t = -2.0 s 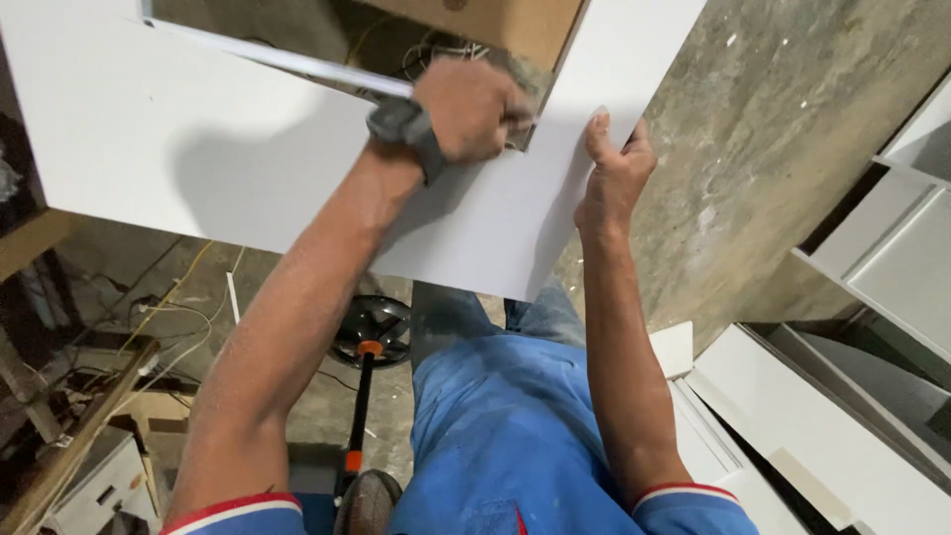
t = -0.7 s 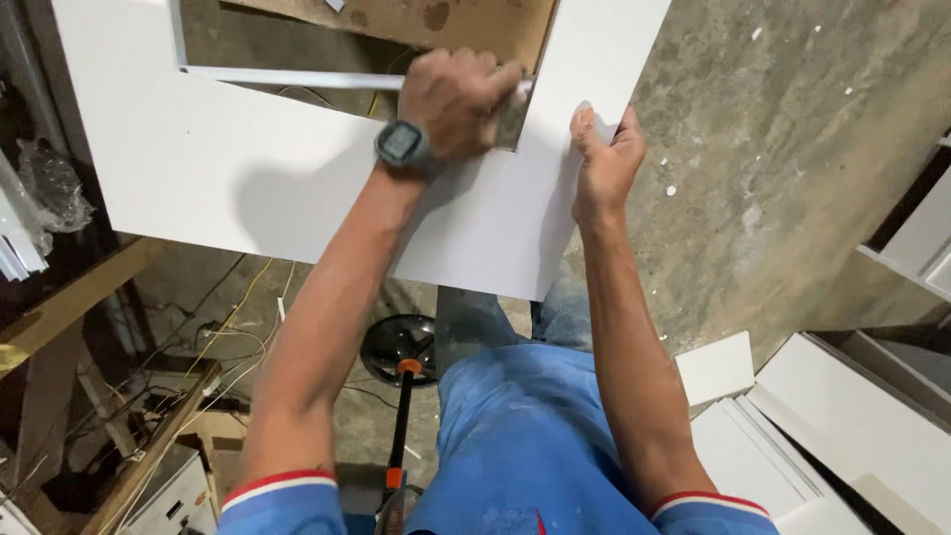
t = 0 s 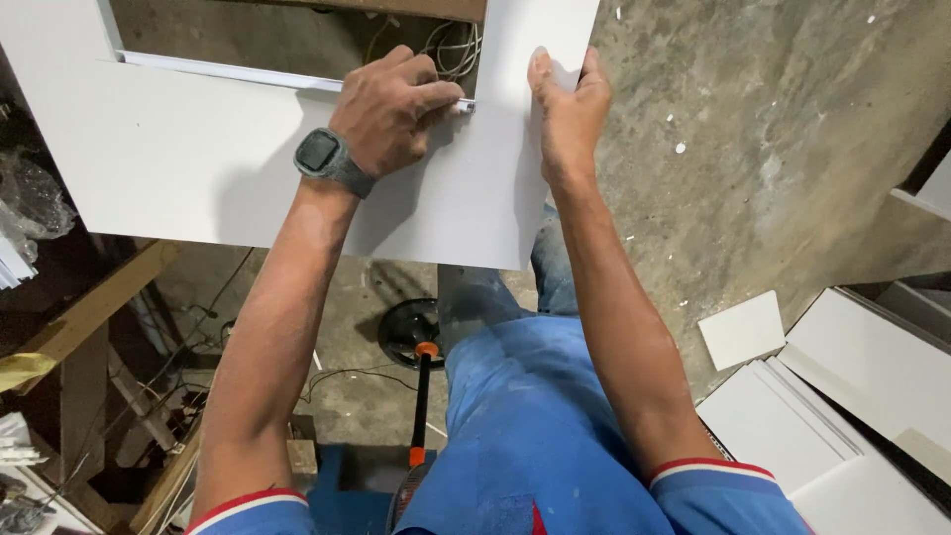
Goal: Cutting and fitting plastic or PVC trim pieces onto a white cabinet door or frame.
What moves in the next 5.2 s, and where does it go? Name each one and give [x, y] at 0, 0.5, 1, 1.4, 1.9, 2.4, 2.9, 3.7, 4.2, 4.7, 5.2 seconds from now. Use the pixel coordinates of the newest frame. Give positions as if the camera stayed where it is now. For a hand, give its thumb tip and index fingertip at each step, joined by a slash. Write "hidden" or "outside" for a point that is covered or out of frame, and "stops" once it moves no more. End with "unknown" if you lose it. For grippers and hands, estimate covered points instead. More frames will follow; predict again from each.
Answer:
white cabinet door frame: [282, 163] [279, 167] [283, 163] [283, 162] [292, 135] [357, 173] [363, 180] [376, 186] [376, 187] [369, 177] [373, 168]
white PVC trim strip: [294, 80] [303, 79] [309, 76] [306, 70] [315, 37] [341, 84] [342, 91] [355, 93] [355, 87] [353, 86] [360, 72]
left hand: [444, 107]/[456, 96] [446, 106]/[464, 97] [452, 103]/[464, 90] [449, 94]/[462, 81] [473, 76]/[462, 86] [478, 102]/[475, 107] [476, 109]/[472, 115] [479, 106]/[479, 112] [474, 107]/[479, 112] [477, 103]/[480, 105] [483, 91]/[490, 93]
right hand: [541, 54]/[547, 50] [541, 65]/[546, 61] [543, 66]/[549, 56] [538, 68]/[546, 57] [544, 60]/[553, 48] [536, 72]/[553, 63] [550, 69]/[563, 64] [549, 66]/[569, 56] [552, 63]/[573, 52] [558, 55]/[579, 42] [562, 38]/[584, 24]

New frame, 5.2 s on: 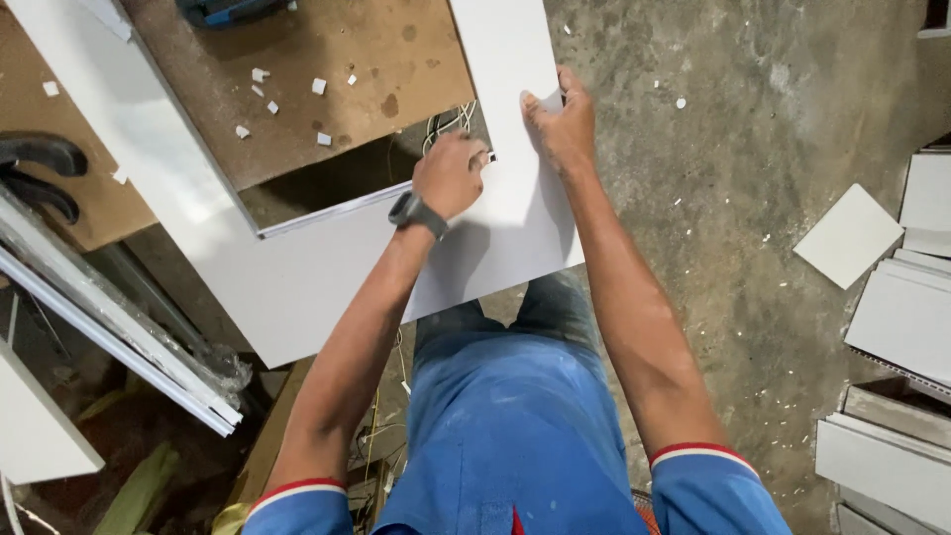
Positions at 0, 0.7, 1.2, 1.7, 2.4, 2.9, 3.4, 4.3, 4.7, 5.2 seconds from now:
white cabinet door frame: [419, 265] [415, 259] [426, 244] [441, 264] [389, 282] [397, 275] [388, 270] [372, 271] [377, 275] [366, 284]
white PVC trim strip: [376, 196] [371, 191] [391, 177] [410, 205] [369, 236] [372, 230] [356, 226] [344, 229] [346, 224] [332, 235]
left hand: [477, 162]/[483, 160] [475, 173]/[473, 135] [413, 221]/[372, 164] [386, 297]/[380, 291] [316, 323]/[317, 305] [317, 308]/[318, 298] [326, 311]/[329, 296] [326, 307]/[323, 297] [326, 308]/[319, 300] [330, 319]/[231, 323]
right hand: [524, 94]/[536, 73] [523, 83]/[533, 61] [444, 231]/[437, 145] [404, 207]/[402, 192] [403, 218]/[406, 215] [398, 214]/[405, 215] [351, 221]/[332, 204] [268, 225]/[259, 209] [279, 263]/[264, 217] [403, 297]/[376, 215]

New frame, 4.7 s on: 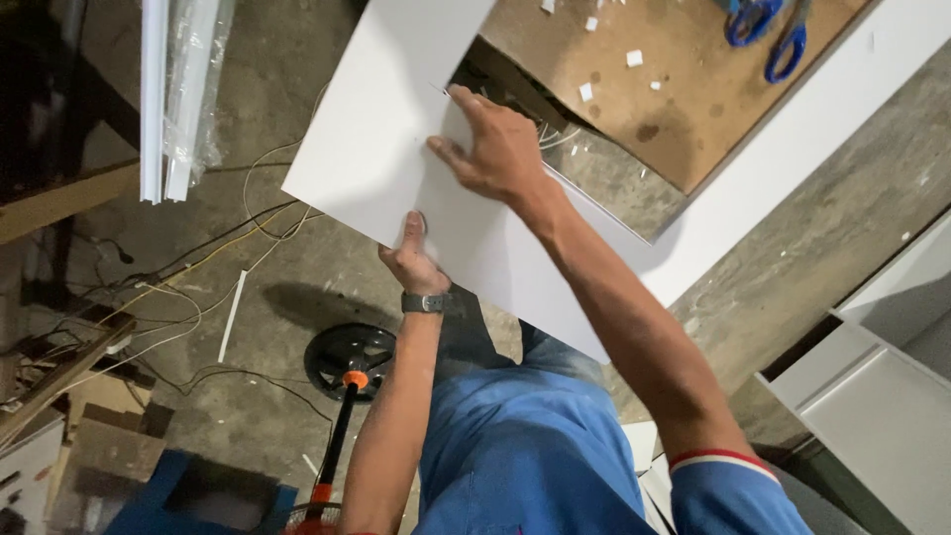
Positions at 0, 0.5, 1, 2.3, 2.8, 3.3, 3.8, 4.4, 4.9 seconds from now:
white cabinet door frame: [490, 230] [481, 230] [540, 249] [552, 282] [549, 285] [549, 293] [541, 299] [547, 296] [559, 323]
white PVC trim strip: [550, 172] [528, 170] [585, 195] [607, 236] [609, 242] [611, 246] [607, 258] [574, 241] [570, 272]
left hand: [414, 218]/[402, 203] [455, 238]/[395, 164] [464, 278]/[504, 172] [426, 252]/[417, 227] [427, 263]/[420, 235] [424, 269]/[419, 239] [418, 266]/[419, 239] [511, 247]/[516, 225] [511, 281]/[520, 231]
right hand: [435, 145]/[455, 93] [508, 270]/[566, 187] [573, 271]/[626, 191] [537, 172]/[522, 172] [525, 175]/[512, 185] [527, 180]/[512, 186] [526, 206]/[518, 202] [763, 286]/[794, 271] [597, 333]/[626, 277]

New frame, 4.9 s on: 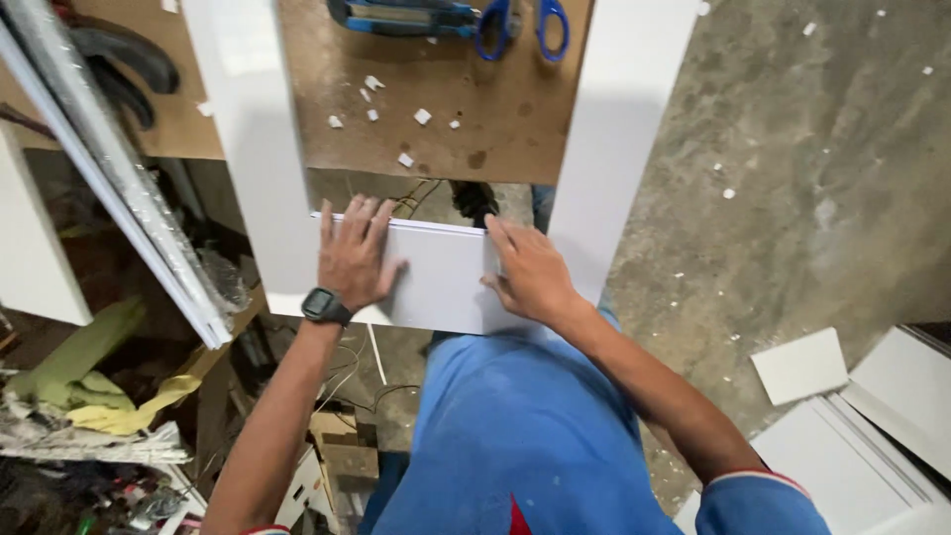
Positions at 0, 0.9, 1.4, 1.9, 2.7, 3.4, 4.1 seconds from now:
white cabinet door frame: [438, 279] [429, 266] [433, 262] [433, 262] [435, 245] [418, 225] outside
white PVC trim strip: [434, 227] [435, 206] [443, 206] [448, 204] [480, 179] [480, 160] [395, 160]
left hand: [402, 252]/[385, 202] [411, 248]/[406, 188] [358, 181]/[358, 186] [332, 175]/[360, 167] [349, 158]/[300, 132] [348, 148]/[301, 126] [372, 139]/[374, 108]
right hand: [487, 281]/[490, 217] [460, 236]/[457, 198] [470, 208]/[476, 209] [470, 205]/[476, 206] [379, 155]/[392, 157] [388, 141]/[398, 135] [382, 121]/[361, 90]

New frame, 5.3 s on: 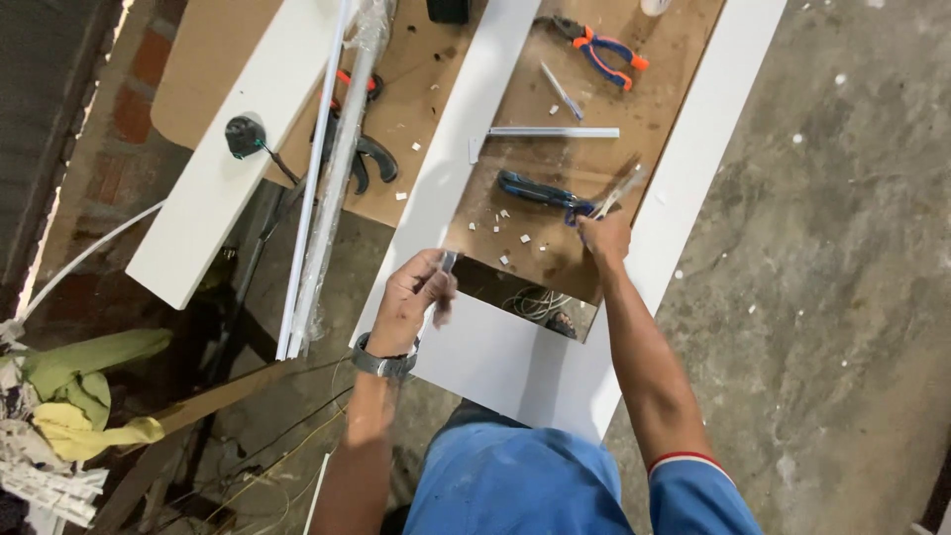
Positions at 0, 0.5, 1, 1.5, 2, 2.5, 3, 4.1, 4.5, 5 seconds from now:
white PVC trim strip: [441, 273] [483, 305] [536, 415] [512, 431] [537, 431] [515, 449] [566, 486] [559, 439] [565, 436] [569, 427]
blue-handled scissors: [606, 202] [628, 295] [617, 406] [643, 466] [611, 508] [666, 494] [631, 464] [670, 459] [686, 470] [703, 485]
left hand: [447, 273]/[458, 254] [496, 303]/[510, 292] [576, 406]/[589, 389] [603, 401]/[619, 395] [625, 396]/[639, 391] [614, 391]/[615, 399] [627, 406]/[637, 423] [660, 416]/[668, 408] [663, 411]/[670, 402] [683, 438]/[691, 430]
right hand: [584, 220]/[600, 220] [617, 326]/[620, 320] [593, 428]/[589, 409] [644, 480]/[616, 460] [615, 503]/[590, 478] [705, 515]/[642, 463] [667, 470]/[612, 466] [689, 483]/[646, 443] [695, 496]/[663, 451] outside/[656, 461]

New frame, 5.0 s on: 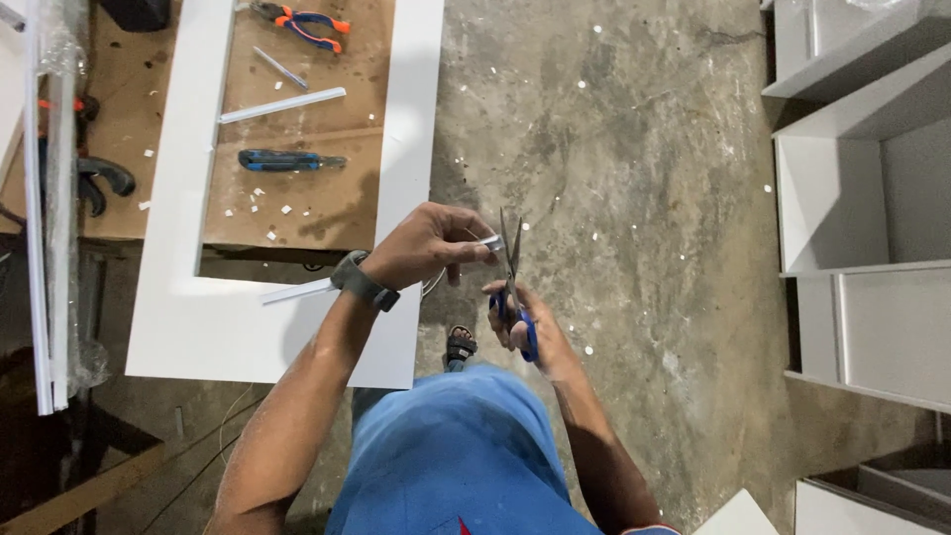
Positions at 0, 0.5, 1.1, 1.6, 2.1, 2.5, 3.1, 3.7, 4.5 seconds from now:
white PVC trim strip: [383, 270] [375, 273] [371, 273] [374, 274] [369, 277] [369, 277] [365, 278] [361, 283] [347, 290]
blue-handled scissors: [513, 285] [513, 287] [516, 289] [517, 292] [514, 292] [509, 290] [509, 291] [507, 294] [493, 295]
left hand: [486, 249]/[495, 243] [498, 259]/[500, 261] [500, 262]/[503, 262] [502, 259]/[504, 263] [500, 259]/[501, 262] [496, 257]/[499, 259] [495, 258]/[498, 258] [488, 258]/[490, 259] [467, 262]/[473, 264]
right hand: [521, 332]/[488, 289] [517, 326]/[488, 288] [524, 326]/[493, 295] [521, 326]/[491, 296] [519, 324]/[490, 293] [515, 320]/[486, 292] [515, 322]/[486, 301] [502, 320]/[488, 306] [478, 323]/[477, 312]

